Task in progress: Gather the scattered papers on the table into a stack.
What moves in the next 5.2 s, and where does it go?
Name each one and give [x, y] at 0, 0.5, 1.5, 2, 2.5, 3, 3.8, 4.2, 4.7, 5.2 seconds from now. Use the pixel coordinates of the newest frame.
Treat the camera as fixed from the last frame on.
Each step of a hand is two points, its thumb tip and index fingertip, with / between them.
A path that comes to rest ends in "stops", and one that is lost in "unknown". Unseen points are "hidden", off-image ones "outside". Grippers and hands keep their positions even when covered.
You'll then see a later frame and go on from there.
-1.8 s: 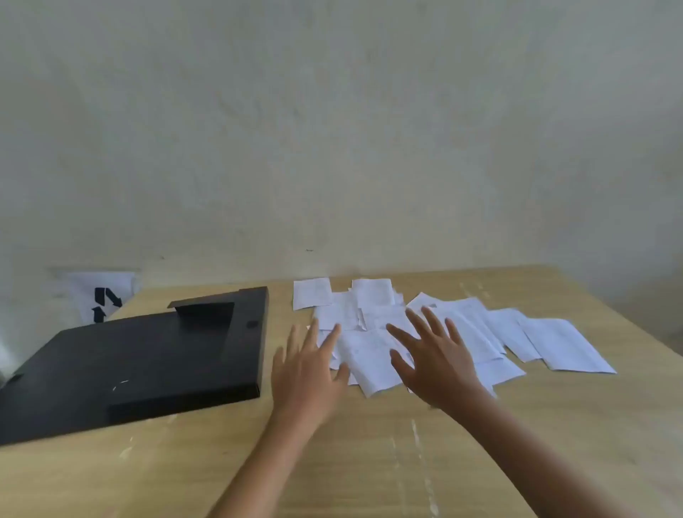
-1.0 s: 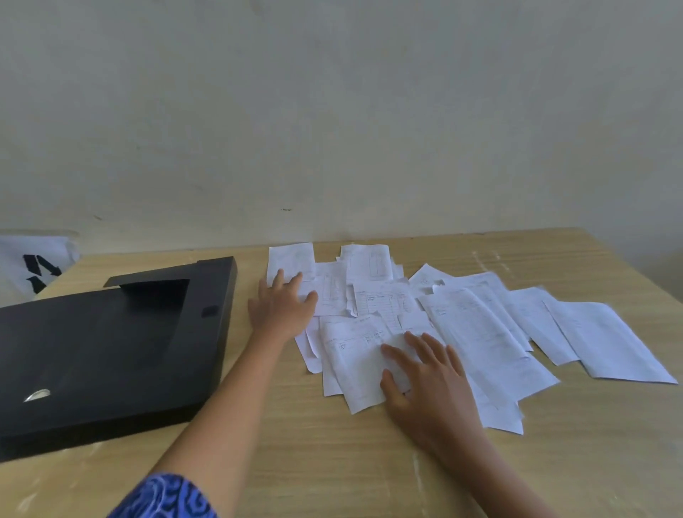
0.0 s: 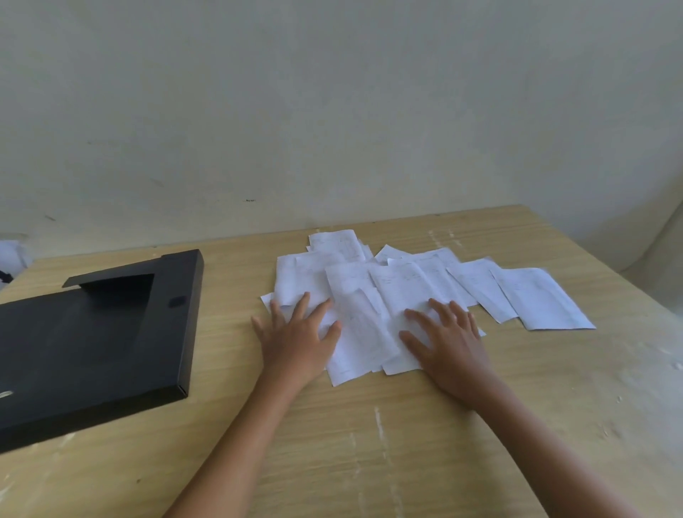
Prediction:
white paper receipts: [368, 297] [369, 296] [368, 300] [369, 305] [374, 301] [373, 305] [381, 302] [384, 303] [384, 289] [382, 290]
left hand: [338, 319]/[329, 295] [326, 304]/[306, 284] [314, 289]/[290, 275] [328, 323]/[308, 295] [347, 340]/[314, 311] [360, 332]/[331, 305] [349, 309]/[328, 289] [350, 284]/[332, 268] [421, 315]/[406, 285] [422, 314]/[406, 286]
right hand: [404, 332]/[406, 310] [406, 325]/[402, 311] [403, 287]/[406, 274] [409, 297]/[401, 285] [451, 357]/[419, 322] [451, 354]/[425, 319] [429, 320]/[412, 300] [422, 289]/[415, 276] [477, 296]/[490, 293] [485, 288]/[499, 276]

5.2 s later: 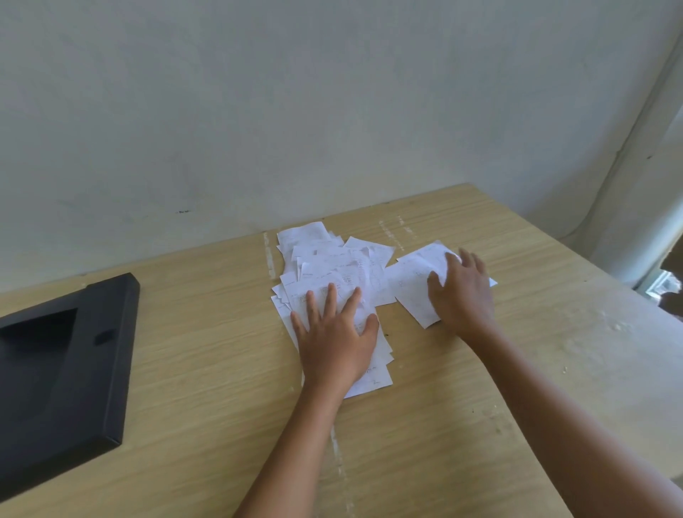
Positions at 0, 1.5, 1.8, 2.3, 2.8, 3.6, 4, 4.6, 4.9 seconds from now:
white paper receipts: [333, 290] [334, 305] [334, 308] [337, 319] [336, 324] [334, 327] [335, 326] [339, 329] [347, 332]
left hand: [372, 311]/[356, 284] [295, 291]/[275, 272] [282, 253]/[274, 242] [285, 256]/[283, 251] [271, 295]/[256, 300] [267, 293]/[266, 297] [260, 275]/[264, 279] [310, 298]/[284, 299] [334, 304]/[304, 305]
right hand: [433, 274]/[447, 260] [394, 286]/[392, 274] [386, 288]/[383, 270] [388, 288]/[377, 282] [389, 291]/[383, 309] [383, 286]/[383, 275] [387, 287]/[390, 266] [383, 284]/[383, 313] [374, 285]/[372, 312]

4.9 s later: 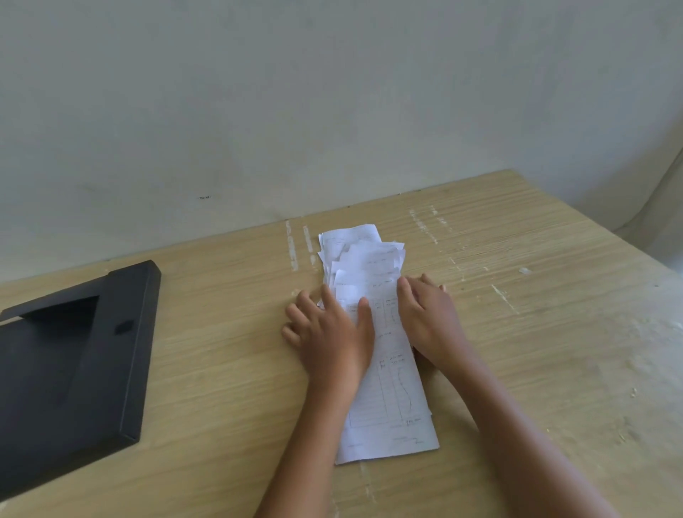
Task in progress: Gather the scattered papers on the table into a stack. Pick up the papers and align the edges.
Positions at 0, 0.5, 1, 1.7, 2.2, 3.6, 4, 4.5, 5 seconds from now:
white paper receipts: [376, 333] [383, 329] [383, 329] [378, 318] [379, 306] [365, 306] [359, 288] [319, 172] [322, 197]
left hand: [361, 302]/[329, 301] [376, 293]/[334, 295] [390, 298]/[345, 294] [374, 293]/[354, 274] [366, 277]/[358, 255] [351, 292]/[340, 264] [344, 277]/[330, 250] [301, 199]/[282, 160] [309, 228]/[294, 198]
right hand: [407, 282]/[404, 313] [398, 298]/[391, 263] [395, 300]/[406, 256] [384, 300]/[397, 256] [389, 288]/[402, 254] [398, 398]/[416, 295] [390, 363]/[404, 302] [358, 287]/[378, 251] [352, 310]/[376, 262]

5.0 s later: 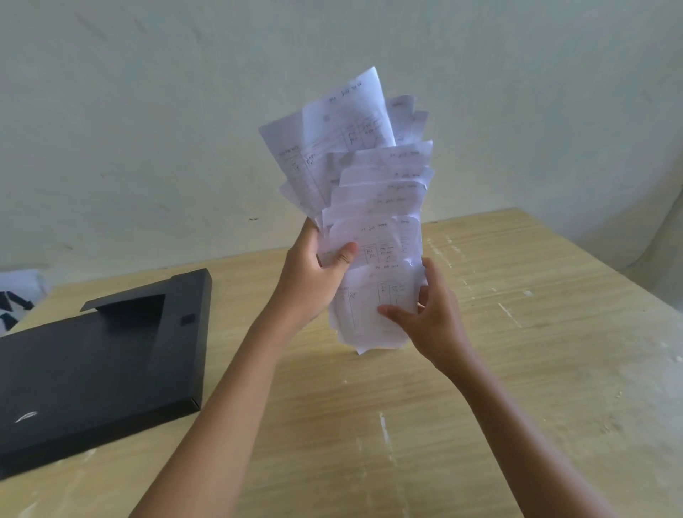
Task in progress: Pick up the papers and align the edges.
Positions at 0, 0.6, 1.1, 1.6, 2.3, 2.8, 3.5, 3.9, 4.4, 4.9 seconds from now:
white paper receipts: [365, 219] [375, 241] [374, 249] [384, 244] [390, 238] [389, 235] [395, 231] [388, 233] [372, 246] [369, 250]
left hand: [355, 241]/[347, 218] [360, 261]/[348, 230] [346, 248]/[355, 237] [331, 245]/[357, 231] [370, 286]/[345, 267] [378, 308]/[363, 288] [367, 333]/[368, 297] [348, 340]/[370, 301] [371, 288]/[353, 273] [317, 238]/[324, 219]
right hand: [381, 310]/[403, 270] [376, 309]/[397, 279] [369, 298]/[387, 273] [364, 292]/[399, 263] [384, 288]/[394, 273] [396, 276]/[403, 260] [400, 271]/[412, 253] [399, 276]/[409, 255] [384, 288]/[388, 273] [377, 292]/[388, 265]

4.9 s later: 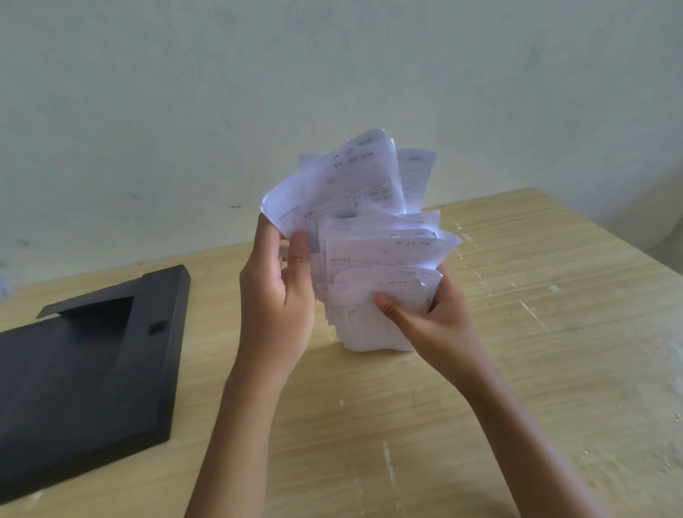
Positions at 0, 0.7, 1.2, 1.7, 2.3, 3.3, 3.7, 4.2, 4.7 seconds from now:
white paper receipts: [368, 246] [374, 263] [372, 264] [367, 250] [354, 265] [354, 277] [357, 281] [362, 282] [346, 283]
left hand: [300, 233]/[308, 208] [319, 238]/[337, 219] [351, 280]/[336, 246] [357, 287]/[334, 257] [352, 285]/[341, 269] [350, 284]/[338, 273] [352, 282]/[339, 269] [343, 285]/[335, 274] [351, 280]/[321, 264]
right hand: [378, 297]/[392, 262] [370, 302]/[394, 266] [365, 306]/[383, 272] [371, 292]/[381, 274] [400, 261]/[391, 237] [396, 232]/[370, 221] [328, 228]/[327, 223] [435, 192]/[410, 188] [359, 265]/[361, 252]

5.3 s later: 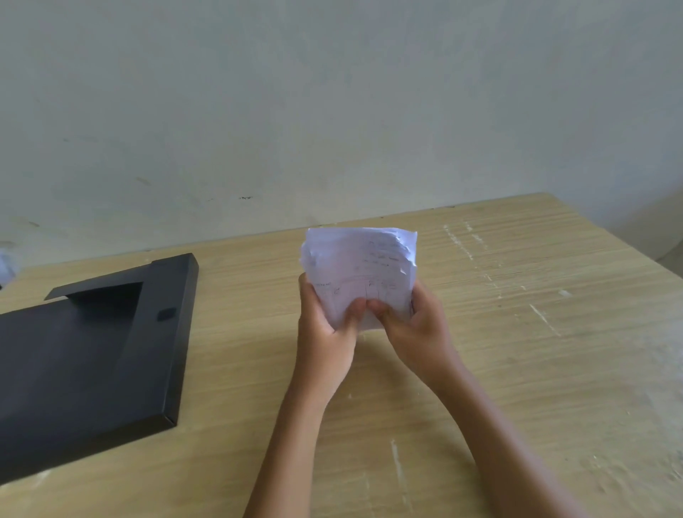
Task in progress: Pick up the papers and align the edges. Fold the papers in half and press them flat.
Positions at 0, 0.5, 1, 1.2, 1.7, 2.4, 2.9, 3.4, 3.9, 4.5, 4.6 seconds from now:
white paper receipts: [361, 276] [385, 272] [386, 285] [390, 282] [367, 284] [354, 309] [350, 301] [352, 304] [357, 304] [351, 301] [350, 302]
left hand: [356, 303]/[334, 276] [399, 243]/[371, 187] [408, 268]/[397, 245] [413, 268]/[403, 231] [355, 293]/[346, 281] [349, 309]/[323, 275] [333, 300]/[321, 286] [331, 307]/[320, 290] [346, 299]/[349, 264] [331, 309]/[319, 326] [332, 307]/[313, 323]
right hand: [373, 304]/[374, 288] [374, 312]/[374, 302] [370, 307]/[374, 295] [368, 302]/[367, 289] [368, 295]/[369, 285] [366, 296]/[374, 292] [361, 300]/[379, 288] [363, 308]/[381, 300] [369, 304]/[378, 295] [366, 310]/[381, 307] [365, 310]/[386, 309]

